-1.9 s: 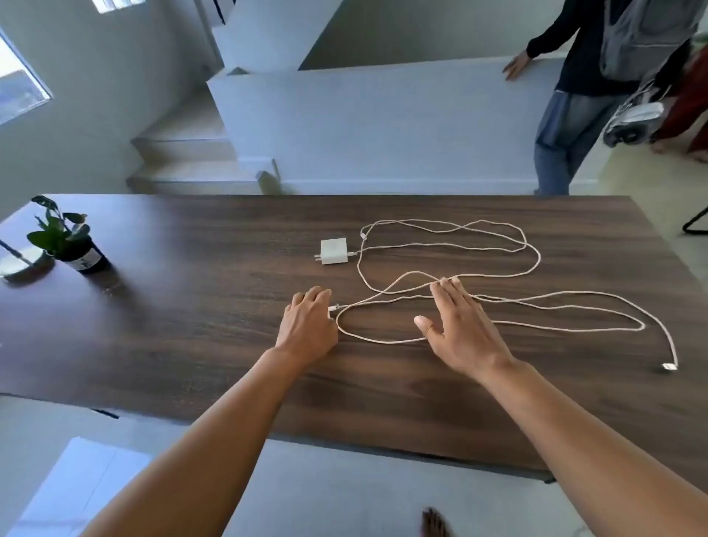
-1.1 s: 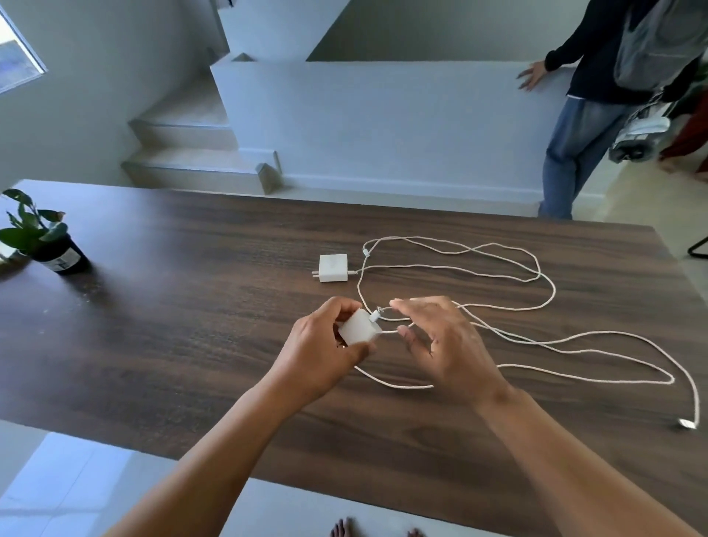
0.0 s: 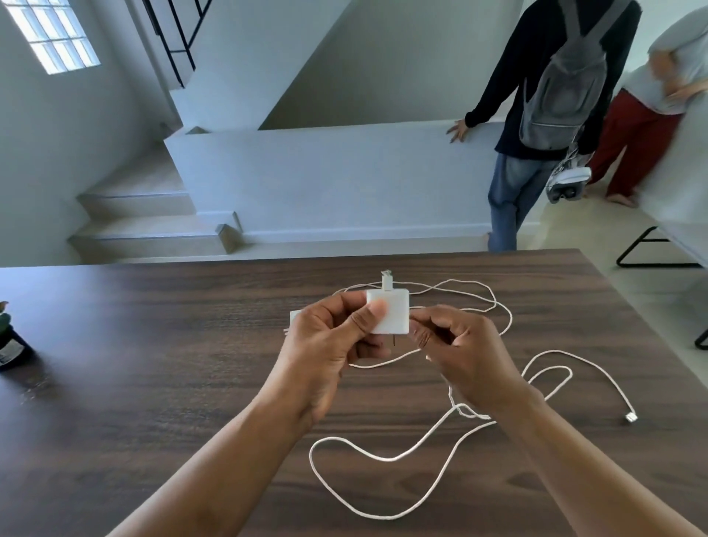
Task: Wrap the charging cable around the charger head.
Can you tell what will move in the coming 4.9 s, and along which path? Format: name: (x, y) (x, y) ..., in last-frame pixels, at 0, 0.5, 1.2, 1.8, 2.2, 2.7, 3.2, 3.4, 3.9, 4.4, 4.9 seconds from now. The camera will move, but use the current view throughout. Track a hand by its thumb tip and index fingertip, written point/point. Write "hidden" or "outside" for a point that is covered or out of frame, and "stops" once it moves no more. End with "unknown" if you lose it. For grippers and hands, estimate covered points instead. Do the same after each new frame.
white charger with cable: (388, 311) (399, 282) (407, 290) (387, 256) (379, 275) (394, 305) (374, 291) (354, 276) (355, 269) (371, 274) (392, 279)
left hand: (379, 306)/(384, 303) (388, 277)/(386, 283) (396, 283)/(402, 286) (376, 255)/(379, 263) (374, 273)/(369, 275) (378, 308)/(383, 301) (358, 299)/(360, 294) (341, 285)/(342, 285) (341, 278)/(343, 281) (359, 284)/(360, 250) (387, 290)/(385, 271)
right hand: (409, 327)/(401, 320) (411, 330)/(408, 340) (415, 249)/(413, 257) (404, 307)/(410, 325) (396, 315)/(428, 336) (374, 273)/(397, 267) (383, 287)/(391, 314) (384, 321)/(381, 341) (395, 318)/(396, 334) (408, 318)/(426, 329) (421, 292)/(438, 302)

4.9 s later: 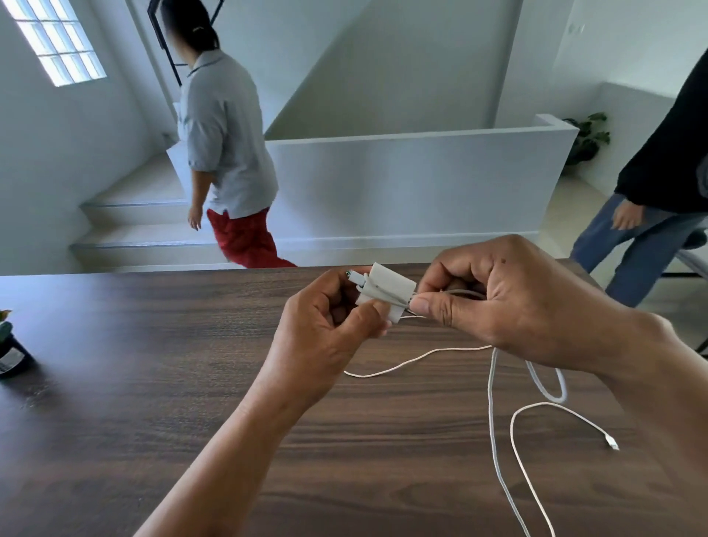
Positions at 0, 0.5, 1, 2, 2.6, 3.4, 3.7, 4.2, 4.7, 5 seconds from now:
white charger with cable: (386, 292) (370, 272) (286, 205) (352, 214) (349, 227) (423, 274) (426, 276) (410, 248) (387, 232) (385, 237)
left hand: (381, 302)/(380, 284) (356, 277)/(355, 263) (273, 213)/(280, 205) (341, 217)/(341, 204) (337, 228)/(345, 228) (421, 265)/(404, 271) (407, 266)/(406, 272) (398, 257)/(390, 246) (381, 231)/(372, 234) (373, 237)/(362, 235)
right hand: (413, 305)/(430, 314) (424, 297)/(435, 308) (537, 259)/(543, 262) (417, 249)/(421, 265) (464, 229)/(462, 245) (396, 235)/(417, 259) (399, 240)/(406, 251) (453, 213)/(450, 230) (382, 297)/(381, 318) (375, 307)/(395, 340)

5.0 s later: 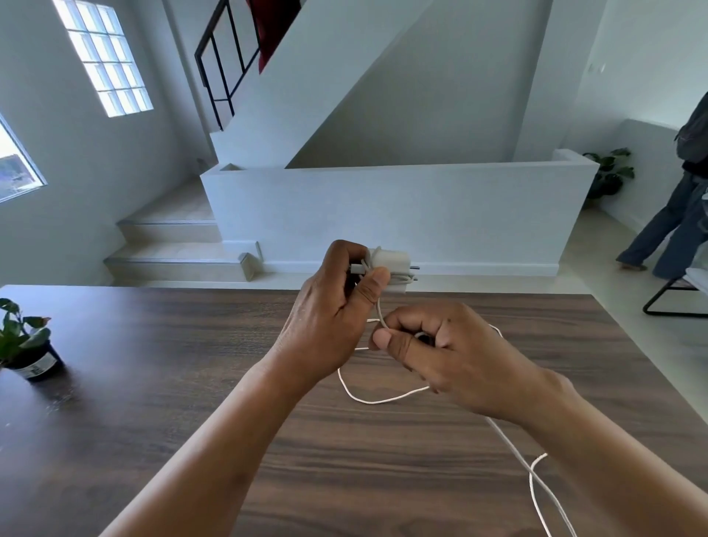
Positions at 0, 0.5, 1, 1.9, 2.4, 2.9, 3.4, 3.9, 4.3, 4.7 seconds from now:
white charger with cable: (389, 269) (392, 285) (402, 297) (381, 277) (362, 262) (387, 276) (357, 245) (392, 284) (393, 261) (370, 246)
left hand: (379, 269)/(369, 266) (383, 283)/(379, 283) (389, 293)/(387, 302) (365, 263)/(380, 279) (353, 257)/(345, 270) (375, 275)/(374, 282) (340, 241)/(343, 255) (384, 276)/(375, 281) (371, 257)/(378, 269) (358, 243)/(358, 260)
right hand: (377, 334)/(395, 366) (393, 250)/(411, 256) (395, 243)/(401, 252) (399, 306)/(387, 322) (368, 341)/(379, 375) (398, 230)/(398, 249) (383, 311)/(387, 332) (398, 257)/(422, 274) (402, 282)/(409, 310) (393, 333)/(409, 357)

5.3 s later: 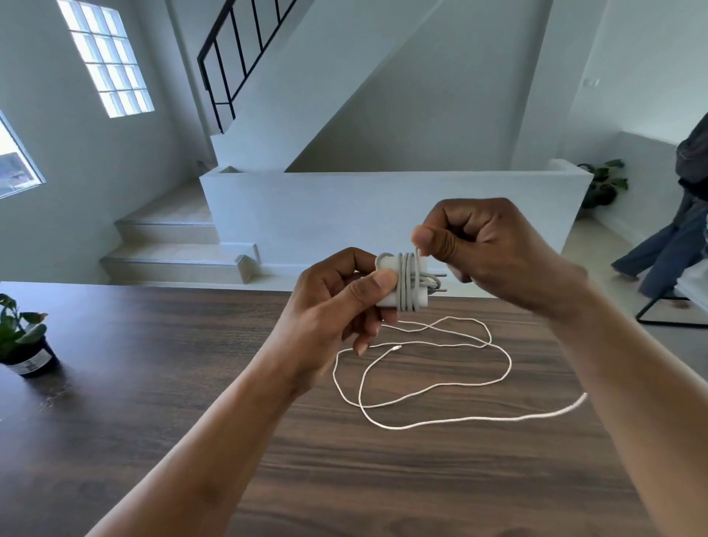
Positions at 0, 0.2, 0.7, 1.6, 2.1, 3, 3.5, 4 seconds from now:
white charger with cable: (403, 281) (399, 278) (371, 284) (375, 289) (407, 301) (392, 314) (359, 280) (381, 311)
left hand: (387, 277)/(389, 288) (384, 273)/(387, 285) (365, 280)/(356, 283) (365, 284)/(365, 295) (394, 301)/(393, 302) (379, 308)/(374, 311) (343, 279)/(342, 288) (375, 303)/(366, 308)
right hand: (416, 230)/(430, 257) (403, 259)/(421, 286) (395, 335)/(416, 354) (376, 341)/(387, 369) (405, 233)/(419, 264) (381, 237)/(397, 264) (364, 341)/(369, 370) (382, 242)/(402, 263)

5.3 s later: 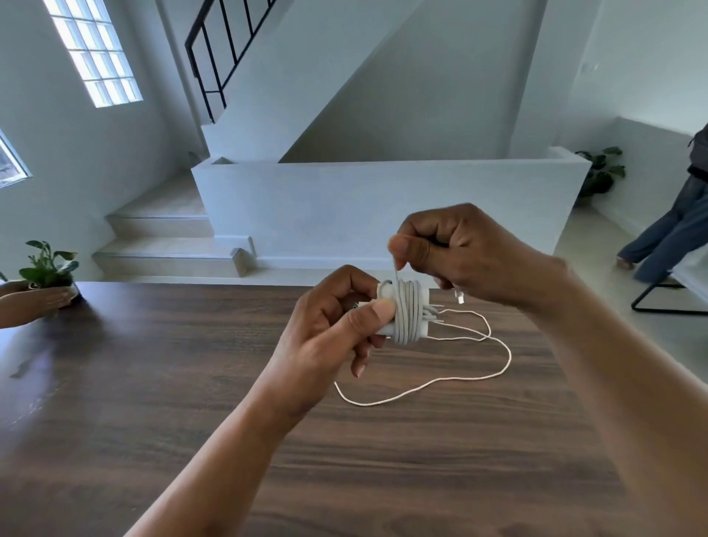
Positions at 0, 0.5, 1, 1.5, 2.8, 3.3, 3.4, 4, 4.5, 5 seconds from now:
white charger with cable: (404, 311) (373, 279) (379, 288) (362, 278) (348, 278) (352, 279) (355, 278) (354, 284) (357, 285) (370, 287)
left hand: (387, 307)/(383, 312) (355, 277)/(360, 291) (360, 280)/(366, 294) (347, 282)/(342, 272) (340, 282)/(346, 252) (351, 279)/(350, 254) (355, 278)/(353, 253) (358, 285)/(351, 266) (359, 290)/(353, 268) (370, 292)/(361, 273)
right hand: (391, 242)/(403, 269) (394, 331)/(400, 350) (382, 330)/(401, 344) (381, 308)/(383, 299) (381, 302)/(381, 298) (384, 298)/(384, 294) (387, 295)/(385, 291) (391, 299)/(385, 279) (393, 287)/(392, 283) (398, 292)/(396, 287)

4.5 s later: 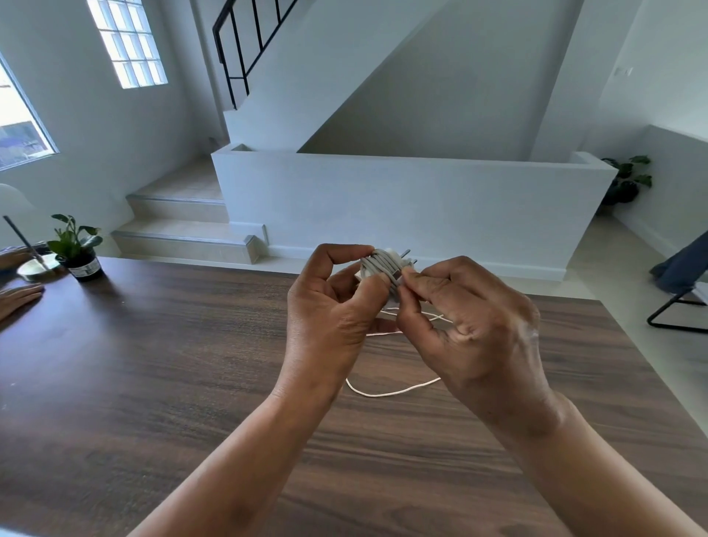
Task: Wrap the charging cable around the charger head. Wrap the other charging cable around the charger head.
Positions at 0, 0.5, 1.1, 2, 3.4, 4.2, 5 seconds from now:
white charger with cable: (383, 272) (392, 275) (405, 280) (431, 316) (521, 419) stops
white charger with cable: (352, 386) (352, 386) (352, 386) (352, 386) (352, 386) (338, 312) (308, 280)
left hand: (380, 279)/(376, 257) (391, 282)/(383, 262) (416, 287)/(396, 270) (434, 315)/(419, 297) (498, 414)/(497, 401) (318, 344)/(320, 329) (348, 353)/(338, 339)
right hand: (417, 278)/(415, 275) (420, 284)/(419, 279) (439, 284)/(436, 291) (455, 320)/(459, 304) (543, 431)/(542, 424) (378, 356)/(379, 351) (356, 343)/(355, 333)

